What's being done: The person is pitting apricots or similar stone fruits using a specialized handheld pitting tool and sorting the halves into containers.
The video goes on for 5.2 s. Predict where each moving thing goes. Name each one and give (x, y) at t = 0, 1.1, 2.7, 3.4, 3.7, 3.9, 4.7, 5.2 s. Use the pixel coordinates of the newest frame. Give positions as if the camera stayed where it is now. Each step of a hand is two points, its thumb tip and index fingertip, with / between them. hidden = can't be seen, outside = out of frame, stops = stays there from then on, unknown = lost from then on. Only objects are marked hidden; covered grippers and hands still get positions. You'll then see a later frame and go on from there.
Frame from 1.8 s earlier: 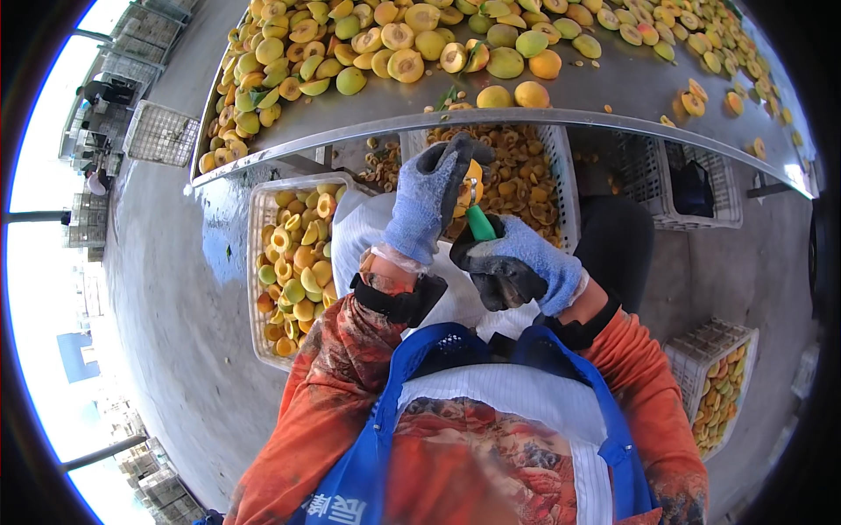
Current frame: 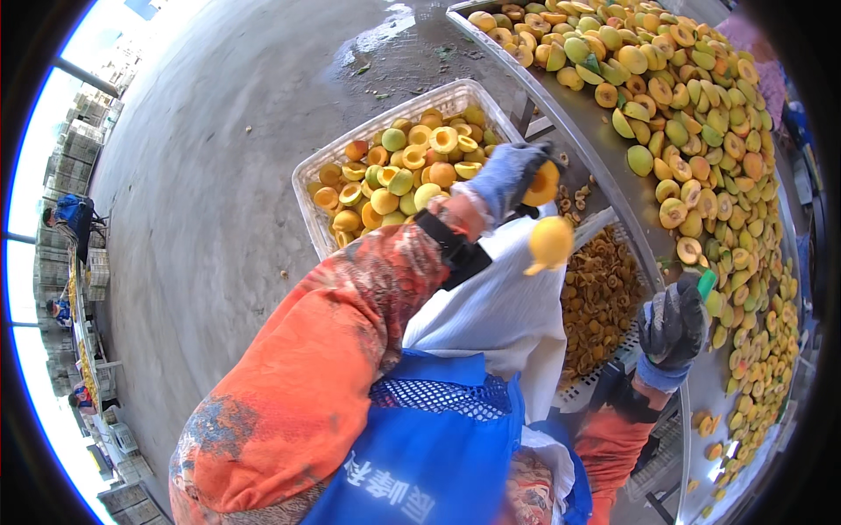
green-handled pitting tool: (707, 282) (612, 331) (590, 329) (592, 328) (595, 330) (597, 312) (592, 328) (587, 330)
left hand: (552, 162)/(549, 163) (458, 100)/(456, 107) (474, 120)/(470, 117) (472, 126)/(468, 116) (461, 134)/(457, 127) (456, 123)/(451, 116) (462, 106)/(453, 100) (465, 110)/(459, 105)
right hand: (697, 300)/(689, 281) (598, 342)/(595, 342) (579, 335)/(573, 334) (579, 330)/(576, 331) (584, 329)/(578, 334) (589, 312)/(582, 316) (582, 329)/(574, 334) (573, 333)/(568, 335)

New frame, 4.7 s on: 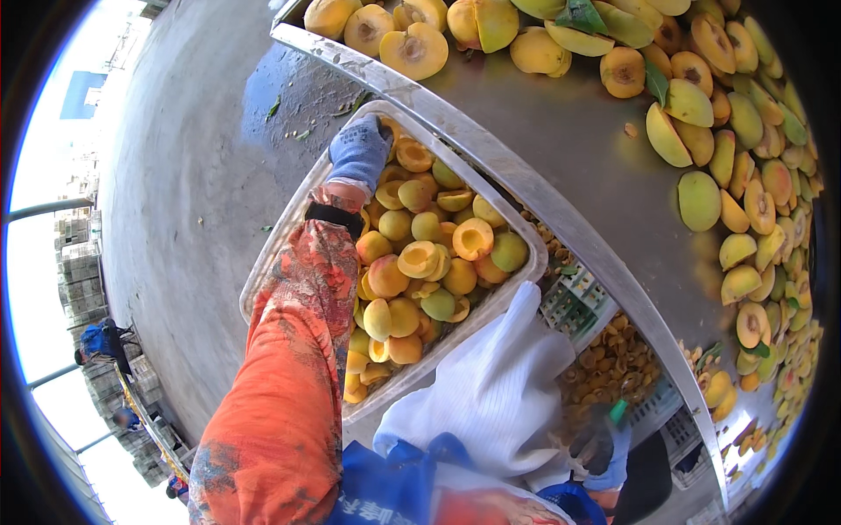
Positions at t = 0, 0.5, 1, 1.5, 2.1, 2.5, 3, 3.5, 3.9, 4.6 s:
green-handled pitting tool: (619, 408) (614, 408) (613, 402) (617, 404) (611, 415) (624, 435) (636, 431) (612, 443) (613, 430) (639, 453)
left hand: (388, 137)/(374, 133) (394, 142)/(385, 137) (407, 146)/(391, 134) (410, 144)/(397, 131) (423, 263)/(417, 222) (452, 225)/(438, 197) (462, 221)/(455, 193) (368, 353)/(364, 348) (380, 344)/(374, 334) (392, 218)/(380, 198)
right hand: (606, 417)/(599, 412) (595, 419)/(592, 414) (595, 415)/(591, 410) (605, 414)/(604, 408) (594, 422)/(593, 416) (603, 439)/(603, 432) (619, 436)/(614, 428) (593, 447)/(592, 439) (594, 437)/(595, 430) (615, 462)/(631, 443)

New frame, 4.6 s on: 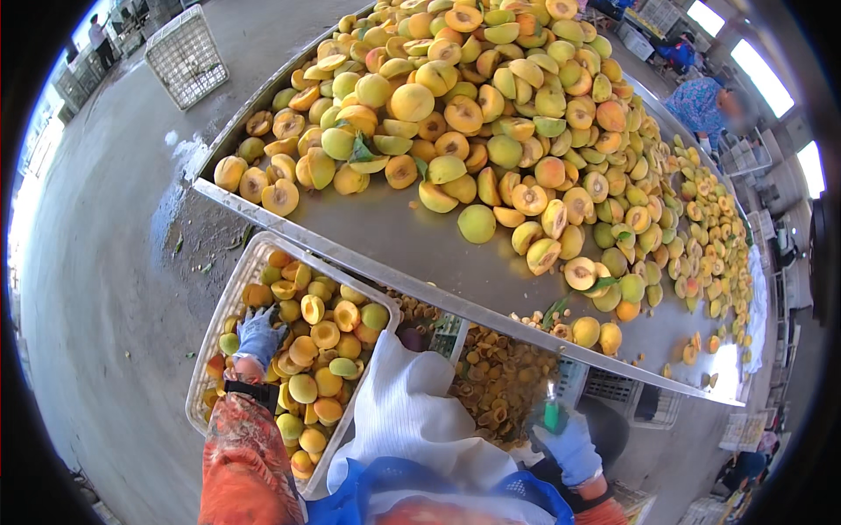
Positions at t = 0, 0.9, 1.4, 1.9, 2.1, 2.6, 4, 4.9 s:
green-handled pitting tool: (552, 411) (510, 62) (566, 198) (597, 340) (582, 384) (535, 433) (541, 472) (558, 416)
yellow peach half: hidden (477, 125) (472, 172) (552, 312) (553, 399) (555, 437) (529, 445) hidden
left hand: (287, 318)/(275, 305) (468, 137)/(464, 110) (474, 187)/(454, 160) (550, 270)/(562, 296) (575, 373)/(557, 376) (576, 431)/(560, 408) (559, 420)/(539, 429) (291, 266)/(284, 258)
right hand: (535, 426)/(541, 408) (505, 76)/(514, 67) (559, 208)/(566, 192) (585, 357)/(582, 330) (563, 405)/(558, 382) (523, 448)/(536, 431) (532, 495)/(519, 492) (544, 437)/(544, 438)

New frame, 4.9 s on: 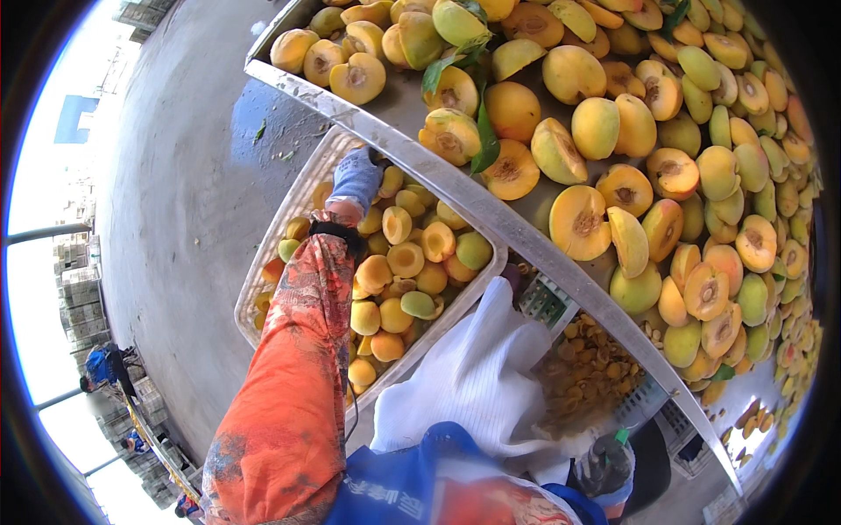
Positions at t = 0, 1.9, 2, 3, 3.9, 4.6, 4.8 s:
green-handled pitting tool: (622, 434) (571, 454) (571, 455) (606, 506) (609, 427) (641, 454) (656, 466)
yellow peach half: (580, 220) (610, 502) (609, 499) (624, 503) hidden hidden hidden
left hand: (382, 167)/(375, 156) (618, 464)/(622, 437) (616, 461)/(619, 435) (654, 462)/(657, 444) (367, 160)/(358, 143) (592, 234)/(619, 165) (598, 227)/(605, 181)
right hand: (597, 451)/(596, 451) (543, 471)/(549, 453) (539, 475)/(541, 455) (592, 523)/(579, 512) (588, 444)/(580, 428) (626, 471)/(614, 447) (645, 483)/(634, 449)

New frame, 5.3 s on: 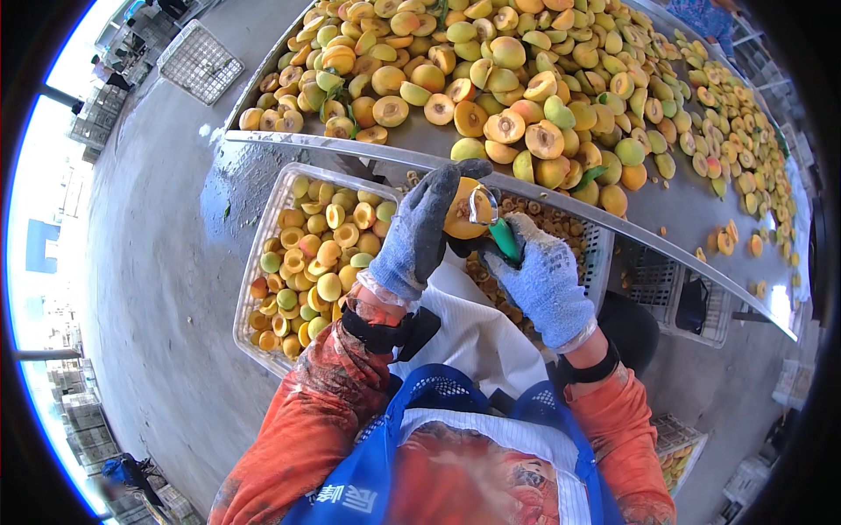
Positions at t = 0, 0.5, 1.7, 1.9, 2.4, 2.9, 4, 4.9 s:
green-handled pitting tool: (501, 232) (481, 280) (491, 281) (494, 281) (543, 265) (573, 266) (573, 278) (495, 281)
yellow peach half: (467, 207) (470, 252) (483, 256) (488, 257) (431, 217) hidden hidden hidden
yellow peach half: (470, 118) (470, 118) (470, 118) (470, 118) (470, 118) (470, 118) (454, 119) (498, 244)
left hand: (449, 173)/(478, 169) (457, 220)/(471, 215) (482, 201)/(496, 218) (505, 220)/(504, 228) (428, 207)/(438, 191) (358, 216)/(352, 193) (465, 127)/(454, 110) (488, 219)/(488, 209)
right hand: (489, 254)/(506, 229) (468, 295)/(480, 274) (481, 312)/(474, 312) (488, 315)/(479, 315) (540, 303)/(515, 286) (565, 284)/(560, 279) (564, 302)/(553, 302) (474, 293)/(484, 286)

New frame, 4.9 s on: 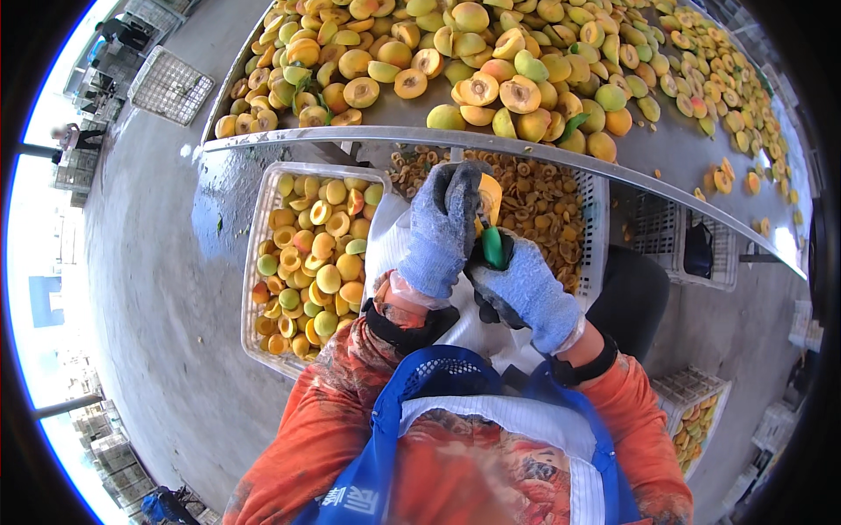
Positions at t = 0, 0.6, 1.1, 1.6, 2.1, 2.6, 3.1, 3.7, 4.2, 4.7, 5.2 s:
green-handled pitting tool: (490, 241) (505, 250) (501, 246) (587, 229) (569, 229) (575, 247) (510, 225) (504, 250) (517, 256) (517, 251) (457, 236)
yellow peach half: (486, 201) (496, 224) (500, 217) hidden hidden hidden hidden hidden hidden hidden hidden
yellow peach half: (478, 89) (478, 89) (478, 89) (478, 89) (478, 89) (480, 82) (496, 196) (504, 211) (507, 227) (508, 214) (440, 186)
left hand: (471, 177)/(471, 167) (505, 192)/(509, 199) (507, 181)/(517, 191) (366, 216)/(356, 200) (368, 219)/(366, 210) (483, 98)/(465, 73) (482, 175)/(492, 164) (487, 204)/(478, 167) (520, 180)/(532, 204) (513, 162)/(534, 197) (430, 144)/(476, 179)
right hand: (470, 257)/(480, 248) (497, 282)/(486, 281) (500, 281)/(482, 280) (580, 245)/(573, 245) (564, 247)/(554, 247) (565, 270)/(552, 273) (498, 249)/(515, 223) (487, 264)/(502, 241) (508, 289)/(495, 289) (526, 282)/(496, 276) (459, 276)/(436, 275)

